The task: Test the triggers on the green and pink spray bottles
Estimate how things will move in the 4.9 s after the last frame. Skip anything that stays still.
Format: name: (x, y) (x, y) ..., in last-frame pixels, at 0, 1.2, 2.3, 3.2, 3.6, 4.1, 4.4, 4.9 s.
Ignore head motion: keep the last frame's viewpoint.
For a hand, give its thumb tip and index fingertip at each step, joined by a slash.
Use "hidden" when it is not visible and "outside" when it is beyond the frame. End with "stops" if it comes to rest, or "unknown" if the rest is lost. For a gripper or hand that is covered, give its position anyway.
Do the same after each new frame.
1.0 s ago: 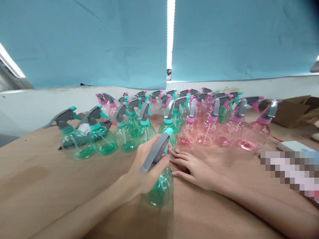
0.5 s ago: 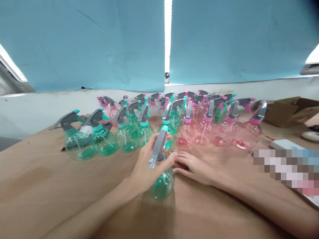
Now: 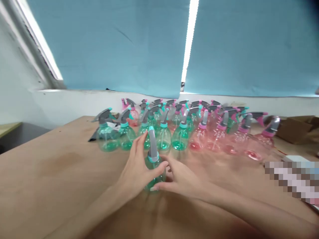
green spray bottle with grey head: (154, 169) (83, 142) (85, 139) stops
green spray bottle with grey head: (107, 135) (104, 138) (97, 171) (207, 175) (207, 164) (209, 159) (214, 159) (211, 158)
left hand: (161, 162)/(148, 133) (82, 144)/(76, 136) unknown
right hand: (154, 191)/(155, 158) (99, 141)/(112, 127) (89, 183)/(95, 158) (199, 162)/(196, 144) (204, 154)/(194, 136) (206, 151)/(197, 138) (210, 150)/(208, 147) (207, 149)/(197, 134)

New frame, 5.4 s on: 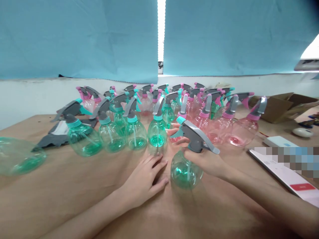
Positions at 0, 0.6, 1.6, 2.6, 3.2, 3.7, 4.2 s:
right hand: (183, 151)/(169, 129) (186, 153)/(170, 139) (187, 152)/(181, 147) (186, 152)/(179, 146) (186, 151)/(176, 143) (187, 150)/(182, 144) (185, 147)/(182, 146)

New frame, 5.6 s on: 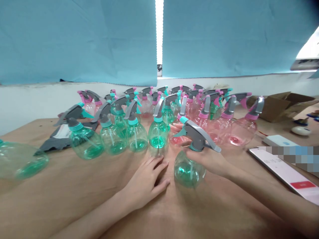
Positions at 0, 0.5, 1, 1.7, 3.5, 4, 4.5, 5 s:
green spray bottle with grey head: (191, 163) (192, 164) (192, 164) (192, 163) hidden (125, 186) (40, 197) (50, 164)
left hand: (169, 181)/(169, 163) (168, 181)/(168, 163) (168, 181)/(169, 163) (168, 181)/(169, 163) (168, 188)/(170, 160) (125, 208)/(116, 170) (38, 207)/(22, 187) (37, 171)/(28, 161)
right hand: (185, 149)/(172, 134) (188, 150)/(179, 142) (187, 147)/(184, 147) (183, 144)/(176, 138) unknown

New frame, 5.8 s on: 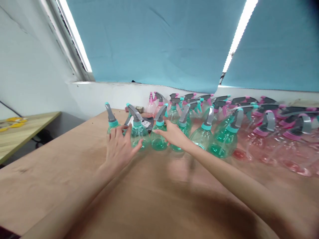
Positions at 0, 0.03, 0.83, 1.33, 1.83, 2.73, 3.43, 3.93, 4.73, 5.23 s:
green spray bottle with grey head: (159, 133) (159, 133) (186, 181) (258, 197) (313, 195) (301, 179) (299, 178) (300, 178) (295, 179) (304, 179)
left hand: (140, 139)/(133, 126) (140, 140)/(133, 127) (189, 208)/(182, 165) outside/(249, 179) (303, 237)/(273, 174) (243, 191)/(236, 171) (239, 188)/(235, 167) stops
right hand: (154, 130)/(161, 121) (154, 131)/(161, 121) (195, 191)/(181, 166) (285, 205)/(256, 159) (307, 172)/(289, 149) (301, 162)/(302, 158) (299, 164)/(291, 157) (298, 162)/(288, 156) (294, 165)/(273, 150) (302, 162)/(288, 152)

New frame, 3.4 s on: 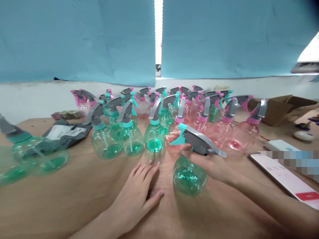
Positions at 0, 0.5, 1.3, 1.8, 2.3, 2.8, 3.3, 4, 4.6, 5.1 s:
green spray bottle with grey head: (190, 170) (191, 170) (191, 170) (194, 170) (195, 170) (192, 176) (191, 181) (190, 181) (190, 182) (193, 180)
right hand: (187, 156)/(180, 152) (186, 155)/(179, 151) (188, 157)/(172, 146) (189, 154)/(179, 146) (189, 153)/(192, 153) (180, 162)/(167, 142) (180, 165)/(164, 144) (180, 167)/(176, 164) (181, 165)/(175, 163) (185, 162)/(180, 160)

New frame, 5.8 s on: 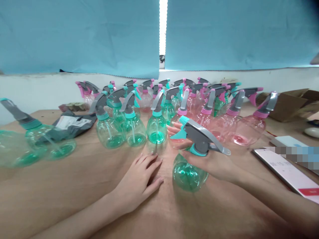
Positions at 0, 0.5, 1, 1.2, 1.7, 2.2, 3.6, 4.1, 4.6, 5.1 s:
right hand: (180, 153)/(167, 135) (180, 153)/(169, 142) (182, 151)/(167, 131) (181, 151)/(169, 143) (183, 152)/(181, 148) (184, 155)/(171, 142) (185, 155)/(177, 150) (187, 154)/(183, 155) (186, 156)/(168, 134) unknown

